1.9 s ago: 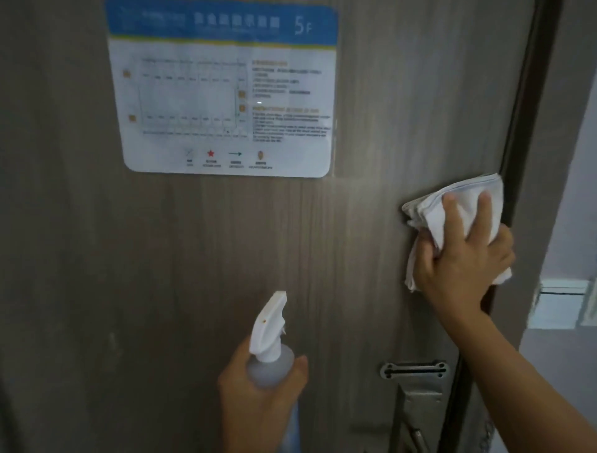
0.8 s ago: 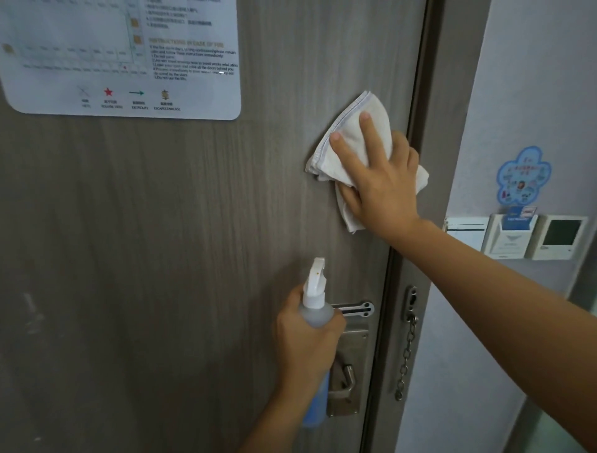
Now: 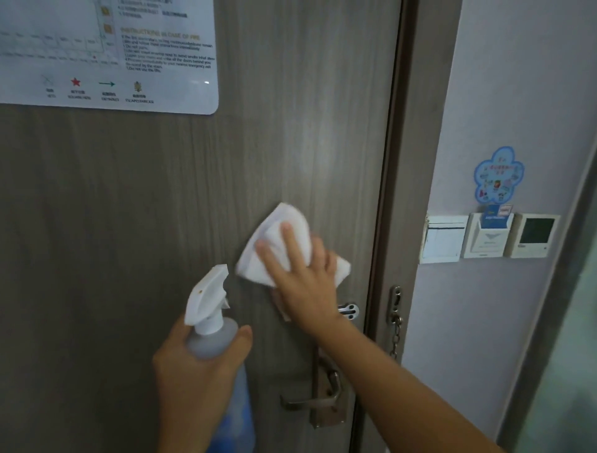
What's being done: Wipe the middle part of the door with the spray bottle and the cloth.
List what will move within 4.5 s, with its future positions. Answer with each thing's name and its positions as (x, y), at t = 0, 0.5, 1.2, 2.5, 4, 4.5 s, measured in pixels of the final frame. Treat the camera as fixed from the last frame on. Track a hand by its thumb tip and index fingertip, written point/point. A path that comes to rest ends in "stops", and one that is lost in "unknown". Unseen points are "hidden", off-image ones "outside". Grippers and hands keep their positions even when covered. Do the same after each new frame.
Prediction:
spray bottle with blue liquid: (215, 347) (208, 342) (192, 335) outside outside outside
folded white cloth: (286, 257) (278, 268) (278, 273) (88, 234) (71, 255) (68, 255)
left hand: (251, 330)/(230, 308) (246, 329)/(223, 307) (226, 318)/(204, 304) outside outside outside
right hand: (273, 269)/(269, 236) (261, 281)/(260, 247) (265, 288)/(257, 255) (73, 242)/(50, 207) (43, 278)/(31, 238) (30, 282)/(31, 238)

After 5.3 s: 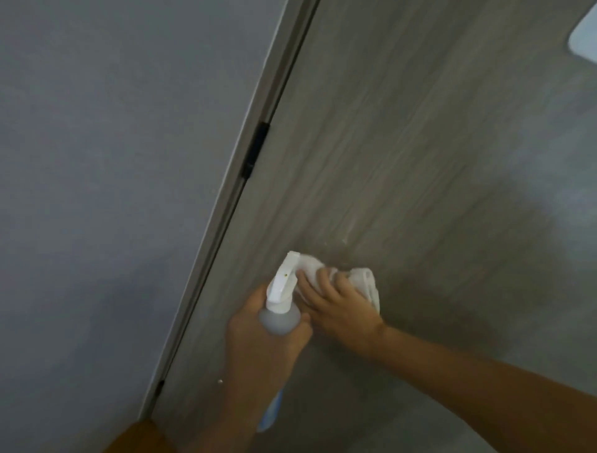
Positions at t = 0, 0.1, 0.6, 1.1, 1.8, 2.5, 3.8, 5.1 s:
spray bottle with blue liquid: (279, 323) (278, 334) (285, 305) (273, 313) (266, 276) (237, 241) (312, 236) outside
folded white cloth: (336, 285) (338, 292) (416, 186) (344, 279) (412, 169) (349, 160) (514, 154) outside
left hand: (308, 317)/(293, 295) (307, 330)/(294, 310) (316, 301)/(304, 284) (302, 311)/(292, 291) (296, 274)/(286, 259) (267, 240)/(258, 219) (346, 252)/(344, 226) outside
right hand: (318, 306)/(301, 284) (328, 316)/(306, 295) (375, 194)/(388, 156) (326, 295)/(319, 262) (363, 183)/(382, 136) (318, 173)/(329, 131) (469, 158)/(506, 114) outside

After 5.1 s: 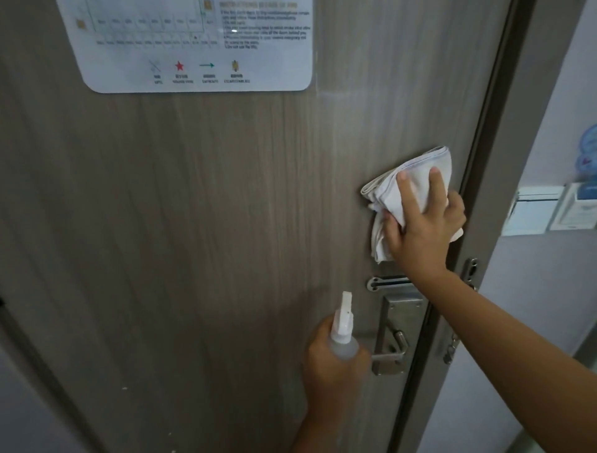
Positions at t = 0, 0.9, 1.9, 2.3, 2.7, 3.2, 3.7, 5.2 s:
spray bottle with blue liquid: (343, 349) (189, 365) (99, 363) (138, 349) (88, 344) outside (21, 362) (66, 420)
folded white cloth: (413, 199) (391, 241) (186, 303) (314, 279) (286, 281) (126, 279) (138, 282) (141, 292)
left hand: (360, 349)/(351, 315) (211, 348)/(190, 333) (132, 346)/(108, 331) (166, 337)/(149, 321) (124, 331)/(97, 314) (40, 338)/(1, 328) (64, 341)/(26, 333) (78, 391)/(70, 383)
right hand: (391, 203)/(406, 173) (372, 247)/(386, 220) (168, 322)/(158, 294) (294, 282)/(314, 255) (262, 274)/(289, 256) (96, 286)/(102, 256) (114, 304)/(119, 268) (111, 310)/(113, 276)

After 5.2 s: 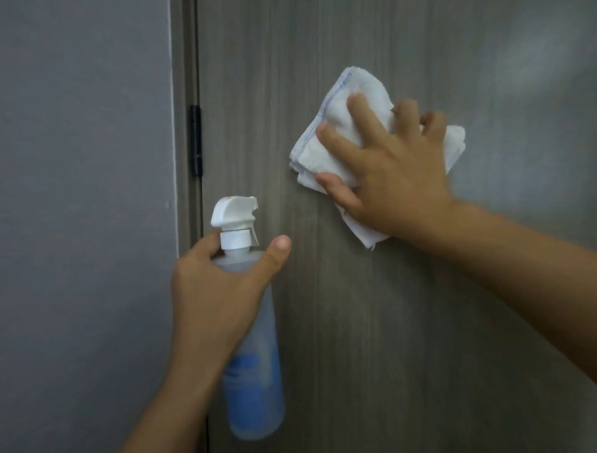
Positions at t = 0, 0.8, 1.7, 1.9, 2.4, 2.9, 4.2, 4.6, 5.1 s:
spray bottle with blue liquid: (244, 294) (212, 441) outside outside outside outside outside outside outside
folded white cloth: (368, 148) (363, 270) (365, 293) (366, 293) (366, 292) (365, 293) (287, 338) (301, 417) (300, 307)
left hand: (280, 238)/(259, 245) (253, 393)/(230, 388) outside outside (274, 450)/outside outside outside outside outside
right hand: (326, 164)/(337, 121) (329, 296)/(330, 249) (330, 312)/(326, 269) (330, 313)/(327, 268) (330, 312)/(327, 268) (329, 312)/(327, 268) (261, 375)/(254, 331) (289, 450)/(266, 408) (267, 329)/(269, 284)

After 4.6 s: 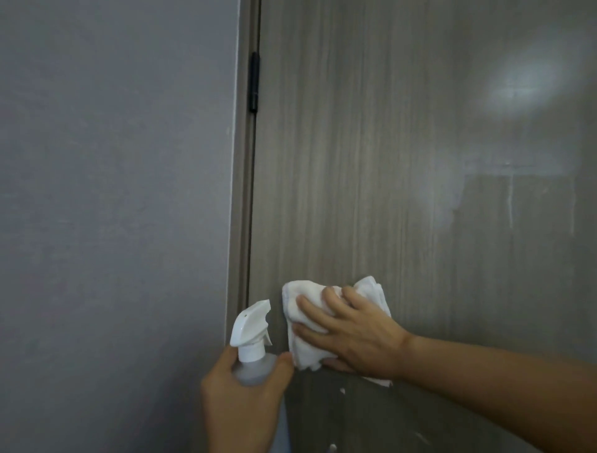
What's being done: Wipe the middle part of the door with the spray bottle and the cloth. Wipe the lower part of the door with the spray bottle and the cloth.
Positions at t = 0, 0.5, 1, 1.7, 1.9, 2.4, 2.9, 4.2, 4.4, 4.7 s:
spray bottle with blue liquid: (256, 372) (258, 348) (245, 381) (257, 403) (263, 415) outside outside outside outside outside
folded white cloth: (336, 323) (342, 214) (319, 331) (332, 240) (323, 289) (391, 245) (374, 249) stops
left hand: (292, 358)/(275, 355) (286, 322)/(270, 319) (276, 355)/(260, 350) (287, 374)/(271, 373) (292, 386)/(276, 381) outside/(316, 448) outside outside outside outside
right hand: (325, 352)/(304, 315) (313, 232)/(314, 196) (309, 364)/(287, 326) (307, 257)/(307, 220) (303, 312)/(295, 275) (361, 265)/(354, 229) (346, 265)/(340, 230) stops

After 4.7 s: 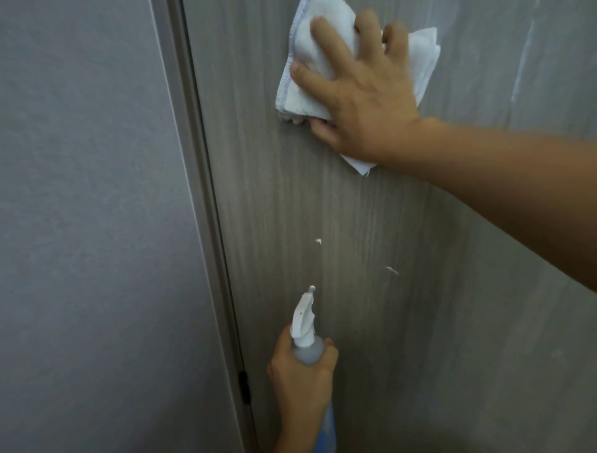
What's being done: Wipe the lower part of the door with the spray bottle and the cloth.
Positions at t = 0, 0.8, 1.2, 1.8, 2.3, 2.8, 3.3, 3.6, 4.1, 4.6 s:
spray bottle with blue liquid: (309, 353) (319, 308) (383, 337) (304, 303) (250, 282) (224, 316) (235, 313) (263, 323) (270, 321) (272, 328)
folded white cloth: (352, 76) (347, 75) (346, 76) (350, 78) (346, 173) (362, 166) (358, 213) (361, 238) (436, 220) (371, 264)
left hand: (332, 344)/(314, 325) (342, 293)/(329, 285) (409, 330)/(392, 310) (329, 290)/(313, 275) (276, 262)/(259, 253) (256, 292)/(235, 288) (265, 291)/(243, 279) (292, 300)/(273, 292) (298, 297)/(278, 290) (297, 305)/(275, 295)
right hand: (315, 101)/(306, 53) (312, 105)/(303, 55) (312, 108)/(305, 59) (316, 108)/(304, 56) (320, 204)/(307, 161) (330, 191)/(317, 147) (327, 245)/(314, 209) (335, 261)/(318, 226) (398, 232)/(416, 194) (332, 275)/(345, 243)

